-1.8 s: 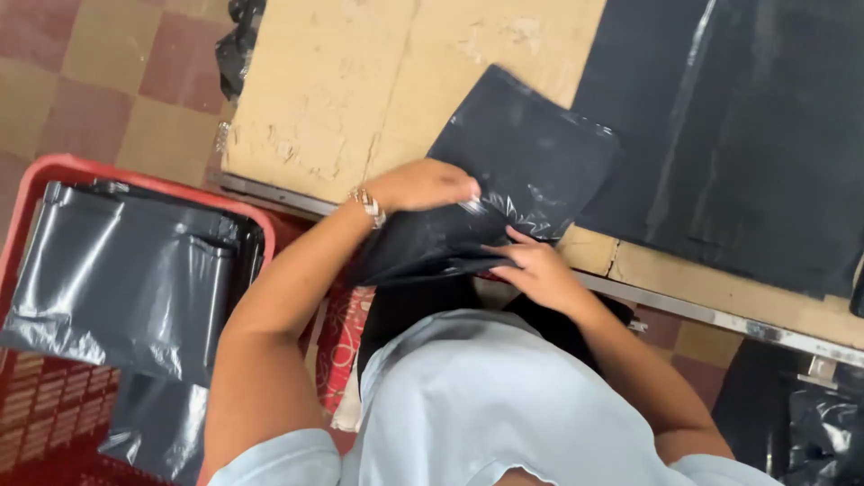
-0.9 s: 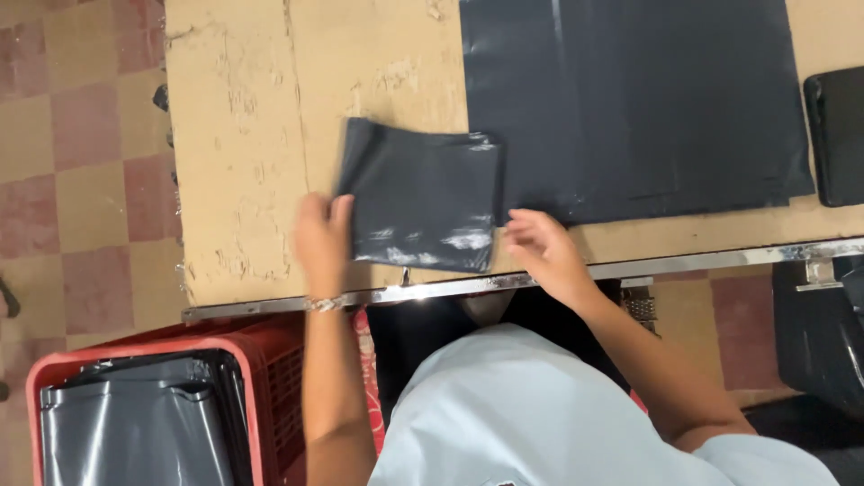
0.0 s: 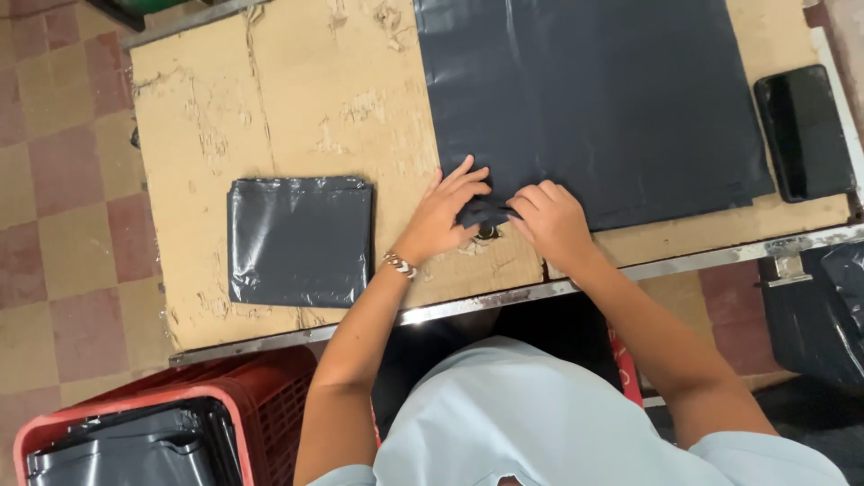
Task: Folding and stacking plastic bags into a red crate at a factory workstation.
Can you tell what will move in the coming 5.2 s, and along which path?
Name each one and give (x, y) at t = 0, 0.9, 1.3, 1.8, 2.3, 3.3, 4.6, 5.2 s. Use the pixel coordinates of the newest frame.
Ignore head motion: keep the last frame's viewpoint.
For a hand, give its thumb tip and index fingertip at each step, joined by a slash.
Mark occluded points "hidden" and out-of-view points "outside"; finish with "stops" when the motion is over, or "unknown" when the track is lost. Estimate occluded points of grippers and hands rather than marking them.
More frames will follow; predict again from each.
black plastic bag bundle: (587, 94) (583, 248) (572, 177) (529, 120) (531, 103) (525, 120) (535, 188) (621, 181)
left hand: (478, 230)/(489, 193) outside/(520, 484) (359, 165)/(355, 135) (389, 58)/(378, 71) (443, 246)/(401, 253) (518, 154)/(500, 122) (467, 277)/(466, 259) (548, 95)/(549, 164)
right hand: (509, 215)/(511, 206) (826, 297)/(815, 277) (811, 156)/(809, 159) (620, 8)/outside (676, 156)/(691, 153) outside (596, 261)/(601, 194) (643, 279)/(629, 279)

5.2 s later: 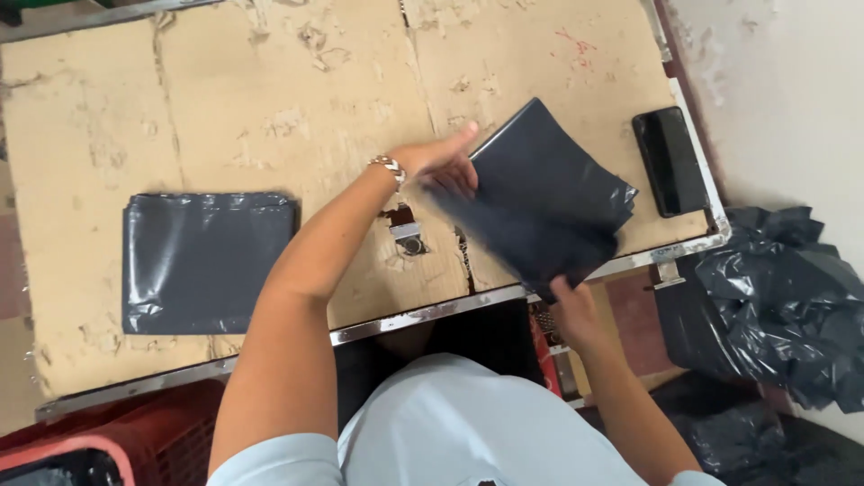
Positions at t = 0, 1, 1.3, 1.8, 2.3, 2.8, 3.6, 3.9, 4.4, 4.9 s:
black plastic bag bundle: (540, 200) (218, 260) (214, 262) (145, 378) outside outside outside outside outside outside
left hand: (474, 119)/(476, 183) (129, 253)/(98, 276) (157, 235)/(122, 250) (52, 440)/outside outside outside outside outside outside outside
right hand: (563, 288)/(551, 289) (314, 263)/(338, 250) (263, 280)/(273, 280) (224, 287)/(211, 261) outside outside outside outside outside outside

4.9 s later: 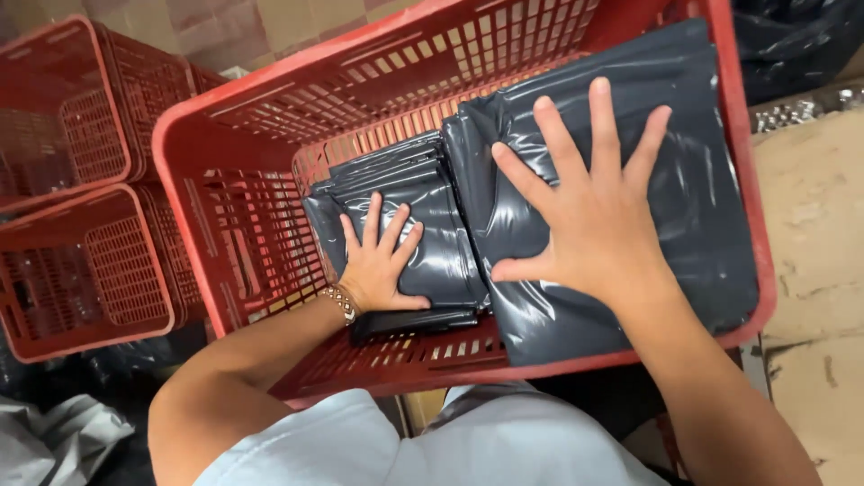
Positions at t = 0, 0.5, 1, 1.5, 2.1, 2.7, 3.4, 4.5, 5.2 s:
black plastic bag bundle: (398, 243) (423, 304) (423, 304) (423, 304) (423, 304) (423, 304) (423, 304) hidden hidden
left hand: (431, 307)/(421, 224) (599, 229)/(605, 145) (625, 194)/(650, 111) outside outside outside outside outside outside
right hand: (496, 280)/(493, 148) (526, 373)/(570, 267) (561, 401)/(621, 287) outside outside outside outside outside outside

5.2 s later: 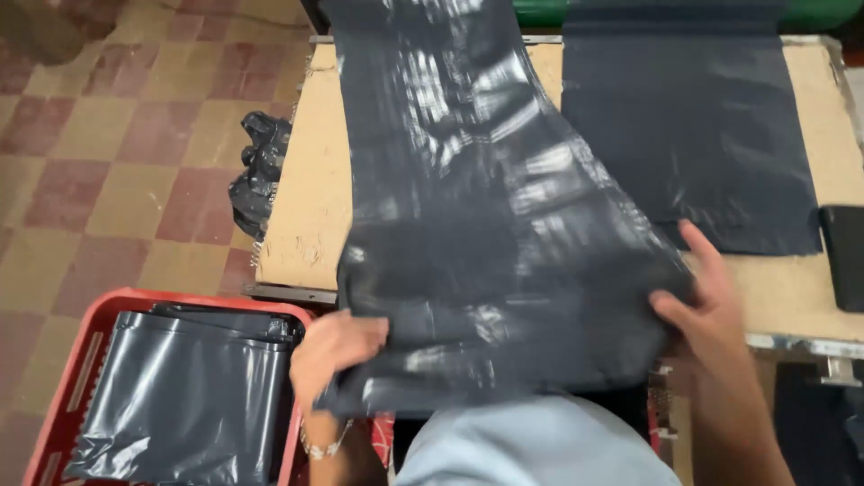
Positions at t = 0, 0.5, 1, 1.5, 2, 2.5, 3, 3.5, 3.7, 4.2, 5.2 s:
wrinkled black plastic bag bundle: (479, 223) (447, 136) (442, 123) (438, 123) (437, 138) (434, 137) (432, 110) (451, 180) (448, 178) (459, 178) (470, 198)
left hand: (356, 342)/(377, 350) (338, 62)/(319, 67) (372, 229)/(361, 226) (384, 209)/(344, 207) (484, 126)/(470, 100) (463, 107)/(454, 98) (385, 90)/(420, 99) (314, 157)/(357, 160) (357, 222)/(327, 192) (348, 212)/(345, 191) (424, 288)/(395, 243)
right hand: (653, 297)/(686, 228) (582, 13)/(559, 52) (556, 203)/(576, 208) (555, 187)/(571, 187) (482, 43)/(515, 31) (481, 49)/(492, 31) (484, 40)/(488, 20) (558, 143)/(551, 138) (547, 175)/(528, 160) (545, 157)/(533, 140) (505, 188)/(522, 152)

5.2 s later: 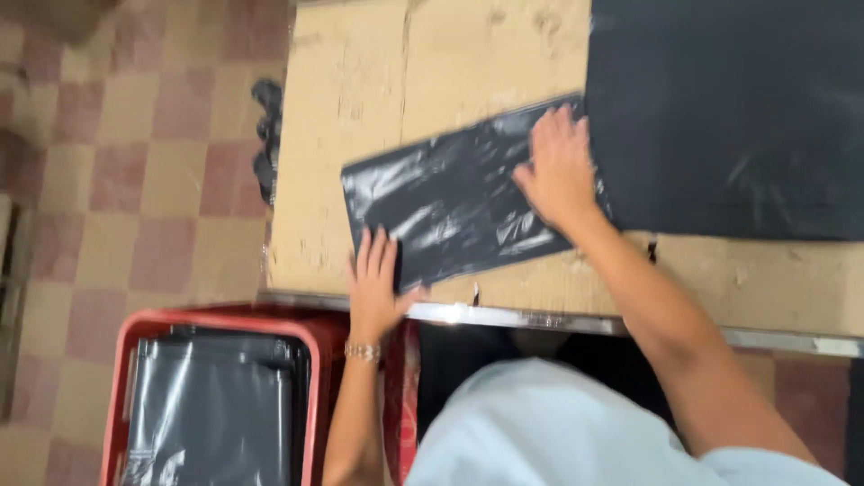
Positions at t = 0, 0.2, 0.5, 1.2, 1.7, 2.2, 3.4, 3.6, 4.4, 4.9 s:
wrinkled black plastic bag bundle: (470, 192) (482, 179) (503, 236) (435, 214) (427, 214) stops
black plastic bag bundle: (729, 108) (729, 108) (729, 108) (729, 108) (748, 87) (728, 88) (811, 304) (759, 265) (656, 162) (667, 155)
left hand: (427, 287)/(395, 239) (417, 278)/(412, 275) (466, 236)/(484, 258) (378, 201)/(355, 192) (606, 154)/(588, 162) (635, 203)/(632, 172) (569, 418)/(536, 433) (596, 330)/(557, 323) (576, 48)/(555, 40) (653, 128)/(644, 124)
right hand: (518, 166)/(536, 122) (458, 290)/(440, 244) (518, 314)/(535, 323) (721, 232)/(719, 218) (678, 214)/(697, 181) (846, 133)/outside unknown

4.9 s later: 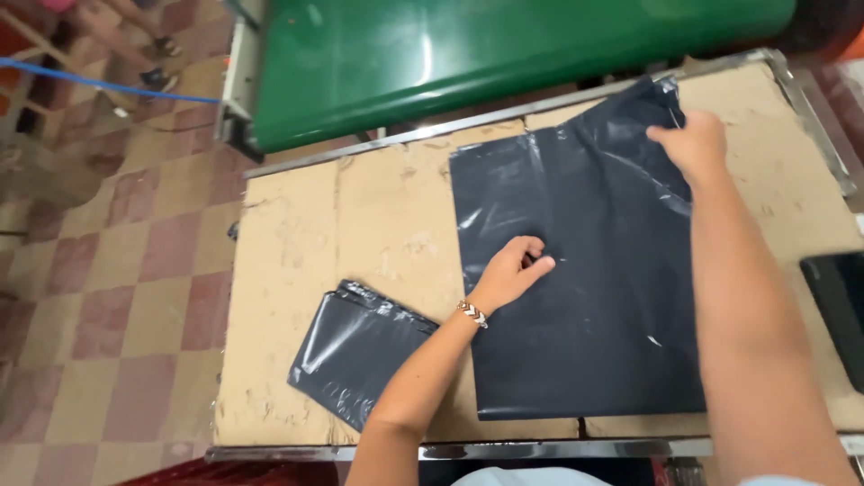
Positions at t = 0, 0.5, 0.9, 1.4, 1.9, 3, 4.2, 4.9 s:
black plastic bag bundle: (583, 263) (619, 326) (622, 335) (662, 360) (704, 353) (358, 350) outside hidden
left hand: (545, 257)/(541, 251) (448, 247)/(488, 261) (501, 292)/(453, 271) (607, 463)/(576, 438) (632, 310)/(616, 312) (289, 332)/(268, 329) outside outside
right hand: (646, 132)/(668, 123) (786, 361)/(738, 342) (800, 381)/(747, 356) (578, 436)/(579, 407) (745, 410)/(705, 401) (436, 385)/(477, 388) outside (487, 294)/(482, 292)

